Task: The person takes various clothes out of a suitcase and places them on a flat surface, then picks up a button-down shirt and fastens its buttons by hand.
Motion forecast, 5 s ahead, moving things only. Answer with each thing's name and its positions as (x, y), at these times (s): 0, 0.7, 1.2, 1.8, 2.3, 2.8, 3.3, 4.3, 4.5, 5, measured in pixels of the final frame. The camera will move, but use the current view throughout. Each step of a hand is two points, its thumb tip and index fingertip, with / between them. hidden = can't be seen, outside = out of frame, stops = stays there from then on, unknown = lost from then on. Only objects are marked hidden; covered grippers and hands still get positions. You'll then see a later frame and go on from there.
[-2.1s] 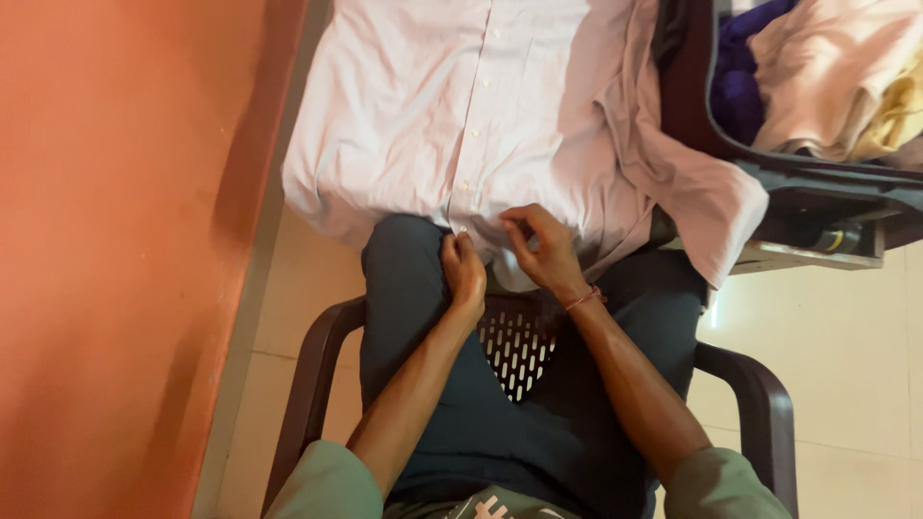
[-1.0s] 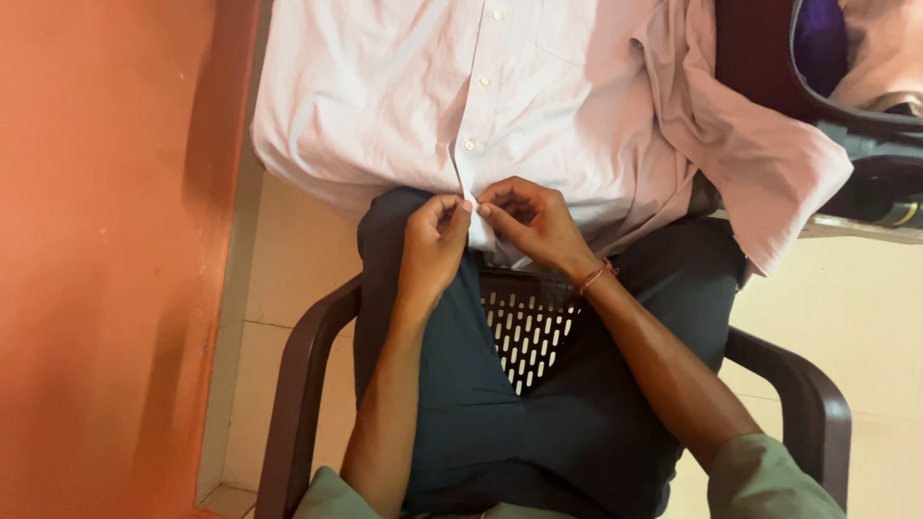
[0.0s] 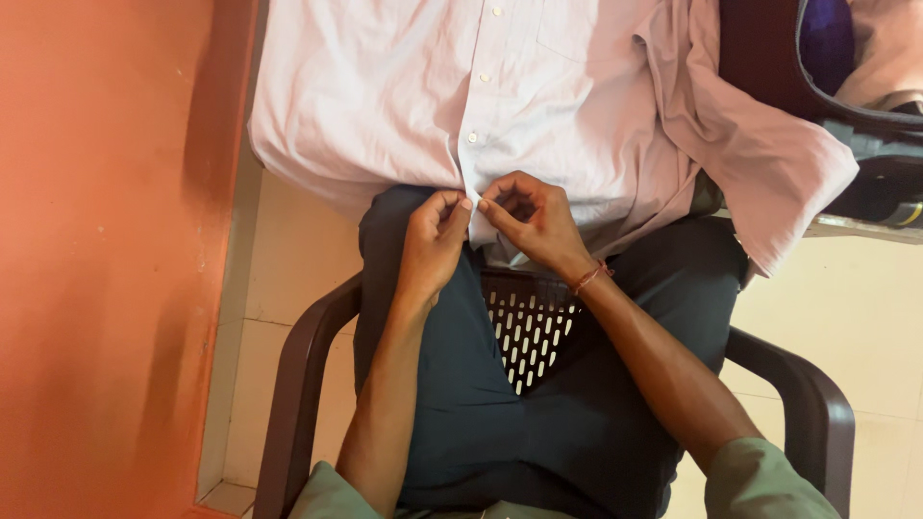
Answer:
left hand: (469, 202)/(477, 206) (463, 199)/(464, 195) (463, 198)/(465, 199) (465, 199)/(469, 200) (466, 201)/(470, 198) (466, 201)/(470, 196) (467, 201)/(464, 196) (481, 204)/(473, 196) (480, 207)/(468, 196) (480, 141)/(471, 146)

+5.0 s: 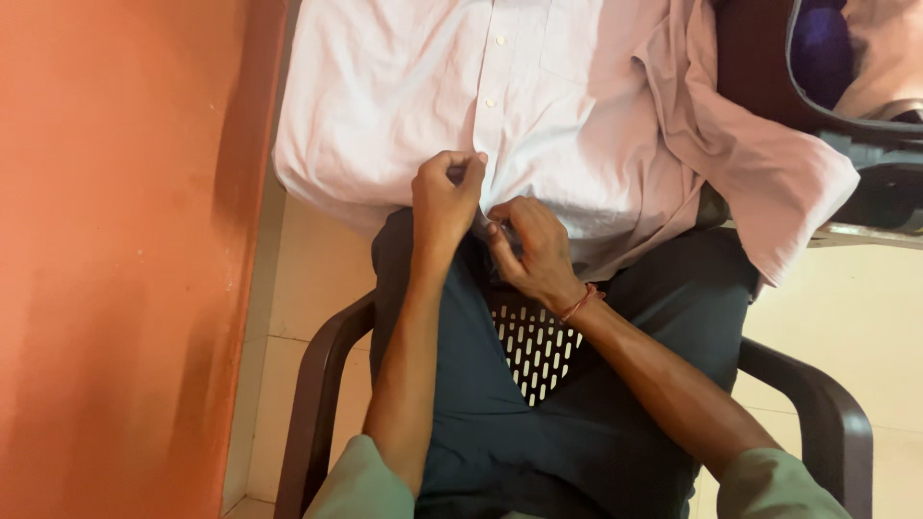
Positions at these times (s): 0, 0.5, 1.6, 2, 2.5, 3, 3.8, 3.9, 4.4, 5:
right hand: (492, 226)/(496, 218) (515, 171)/(516, 165) (486, 172)/(492, 168) (489, 169)/(494, 168) (488, 168)/(495, 164) (490, 169)/(497, 165) (489, 169)/(494, 162) (490, 170)/(493, 162) (486, 178)/(489, 162) (487, 185)/(487, 158)

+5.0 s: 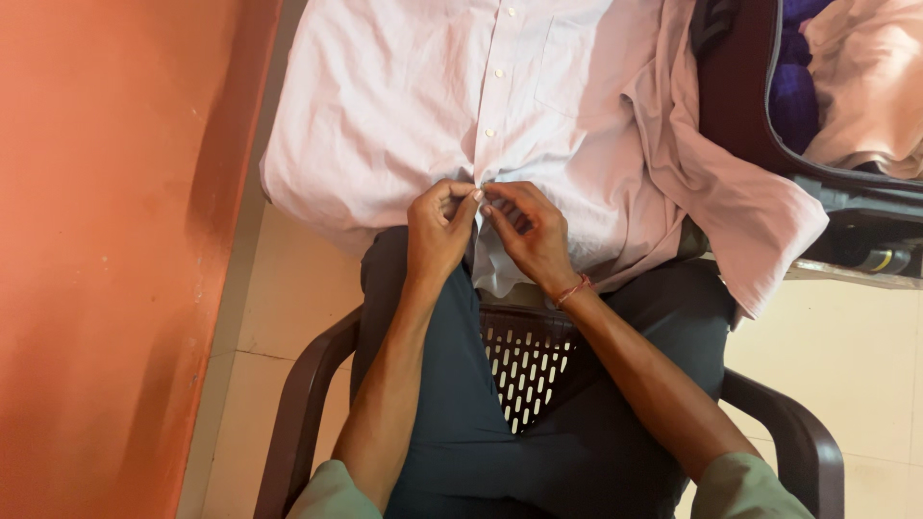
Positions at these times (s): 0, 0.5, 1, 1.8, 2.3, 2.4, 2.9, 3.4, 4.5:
left hand: (477, 193)/(480, 191) (481, 188)/(479, 188) (490, 191)/(486, 188) (489, 188)/(486, 186) (481, 193)/(479, 187) (480, 189)/(474, 182) (496, 133)/(485, 142) (487, 132)/(485, 139) (488, 132)/(485, 142)
right hand: (485, 210)/(487, 184) (490, 199)/(493, 181) (493, 189)/(501, 187) (488, 203)/(496, 182) (491, 200)/(494, 184) (496, 198)/(496, 184) (515, 193)/(508, 182) (507, 161)/(505, 157) (498, 145)/(501, 145)

